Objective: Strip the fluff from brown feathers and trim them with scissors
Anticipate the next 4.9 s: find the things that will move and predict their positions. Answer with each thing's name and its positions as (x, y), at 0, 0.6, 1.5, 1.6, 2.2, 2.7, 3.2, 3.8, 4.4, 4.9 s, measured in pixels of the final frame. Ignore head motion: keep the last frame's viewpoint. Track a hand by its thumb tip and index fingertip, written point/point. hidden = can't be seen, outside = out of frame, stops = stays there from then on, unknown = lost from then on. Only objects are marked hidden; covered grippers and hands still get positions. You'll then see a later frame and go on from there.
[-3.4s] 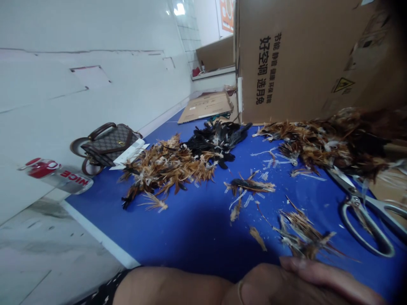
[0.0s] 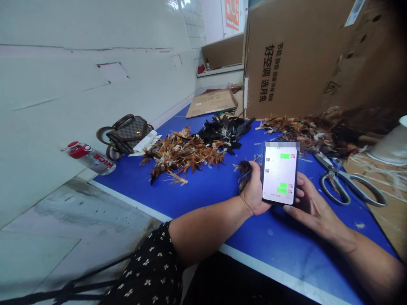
left hand: (250, 160)/(290, 165) (250, 163)/(300, 171) (250, 161)/(300, 171) (251, 160)/(300, 171) (252, 159)/(297, 171) (250, 162)/(300, 170) (252, 161)/(300, 171) (256, 161)/(299, 170) (261, 159)/(301, 171) (255, 161)/(301, 171)
right hand: (280, 210)/(283, 179) (278, 205)/(282, 175) (281, 207)/(285, 180) (280, 207)/(285, 180) (273, 205)/(284, 176) (282, 208)/(285, 179) (281, 202)/(284, 178) stops

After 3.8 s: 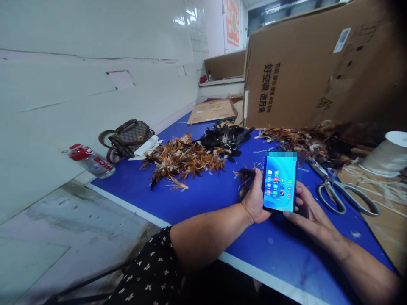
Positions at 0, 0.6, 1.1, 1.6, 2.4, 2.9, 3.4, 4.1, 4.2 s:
left hand: (256, 168)/(297, 179) (260, 168)/(298, 180) (255, 169)/(298, 180) (254, 168)/(299, 180) (257, 170)/(297, 180) (265, 171)/(295, 181) (265, 170)/(292, 181) (262, 169)/(293, 180) (260, 169)/(293, 180)

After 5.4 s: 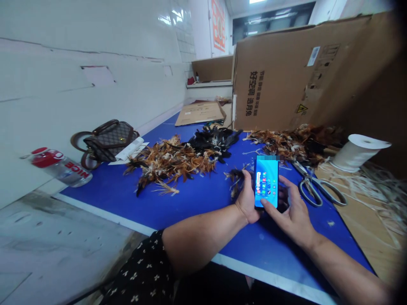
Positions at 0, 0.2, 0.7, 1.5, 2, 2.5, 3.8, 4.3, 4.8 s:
black smartphone: (266, 183) (266, 183) (268, 181) (266, 181) (266, 181) (266, 181) (266, 181) (271, 181) (292, 175)
left hand: (243, 171)/(278, 177) (243, 172)/(280, 181) (242, 171)/(279, 176) (242, 172)/(280, 178) (241, 172)/(279, 177) (242, 172)/(279, 177) (243, 172)/(279, 177) (245, 171)/(284, 177) (250, 176)/(283, 180)
right hand: (262, 200)/(276, 177) (261, 201)/(274, 177) (262, 200)/(277, 176) (263, 201)/(276, 177) (264, 200)/(277, 176) (264, 201)/(277, 175) (261, 204)/(276, 177) (260, 197)/(278, 173) (259, 190)/(270, 186)

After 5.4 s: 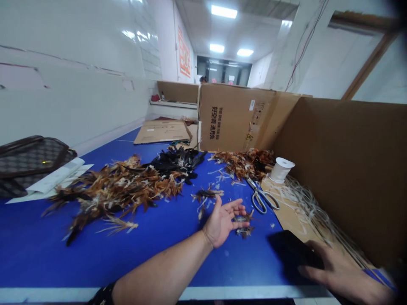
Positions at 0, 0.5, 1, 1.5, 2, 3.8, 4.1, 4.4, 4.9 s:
black smartphone: (298, 251) (286, 223) (274, 195) (274, 195) (274, 195) hidden hidden hidden hidden
small bunch of brown feathers: (207, 195) (207, 195) (207, 195) (213, 187) (223, 181) (191, 203) (191, 203) (197, 202) (200, 202)
left hand: (217, 194)/(242, 202) (241, 215)/(255, 221) (248, 214)/(252, 219) (209, 174)/(212, 179) (219, 195)/(223, 190) (217, 188)/(214, 198) (216, 191)/(215, 200) (217, 194)/(217, 201) (224, 199)/(222, 208)

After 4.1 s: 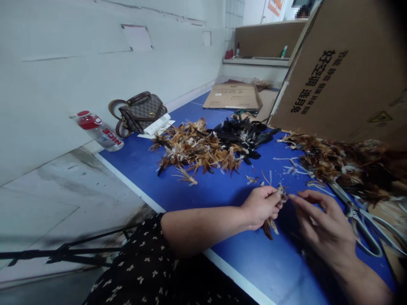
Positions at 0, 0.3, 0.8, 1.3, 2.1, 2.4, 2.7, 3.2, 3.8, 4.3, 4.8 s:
small bunch of brown feathers: (272, 215) (276, 214) (281, 220) (278, 219) (282, 224) (282, 225) (278, 223) (276, 222) (285, 219) (282, 224) (288, 225)
left hand: (289, 191)/(281, 199) (287, 195)/(283, 201) (300, 207)/(290, 214) (297, 197)/(288, 207) (303, 207)/(290, 215) (302, 206)/(292, 215) (304, 206)/(292, 214) (294, 197)/(285, 207) (293, 197)/(285, 207) (300, 207)/(291, 215) (300, 209)/(291, 215)
right hand: (298, 209)/(291, 198) (294, 204)/(291, 203) (295, 204)/(294, 207) (305, 202)/(306, 195) (295, 204)/(293, 204) (294, 207)/(288, 194) (294, 208)/(290, 205) (315, 206)/(310, 206) (297, 218)/(290, 219) (296, 209)/(295, 203) (293, 207)/(291, 210)

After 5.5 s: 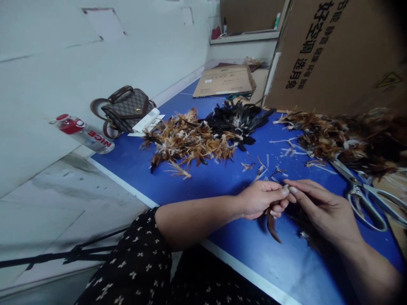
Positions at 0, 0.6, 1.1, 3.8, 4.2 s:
small bunch of brown feathers: (272, 216) (273, 217) (272, 211) (272, 207) (273, 207)
left hand: (299, 192)/(292, 202) (305, 196)/(293, 203) (300, 192)/(288, 199) (296, 185)/(287, 193) (294, 185)/(286, 192)
right hand: (291, 191)/(284, 184) (293, 190)/(289, 194) (299, 186)/(290, 188) unknown

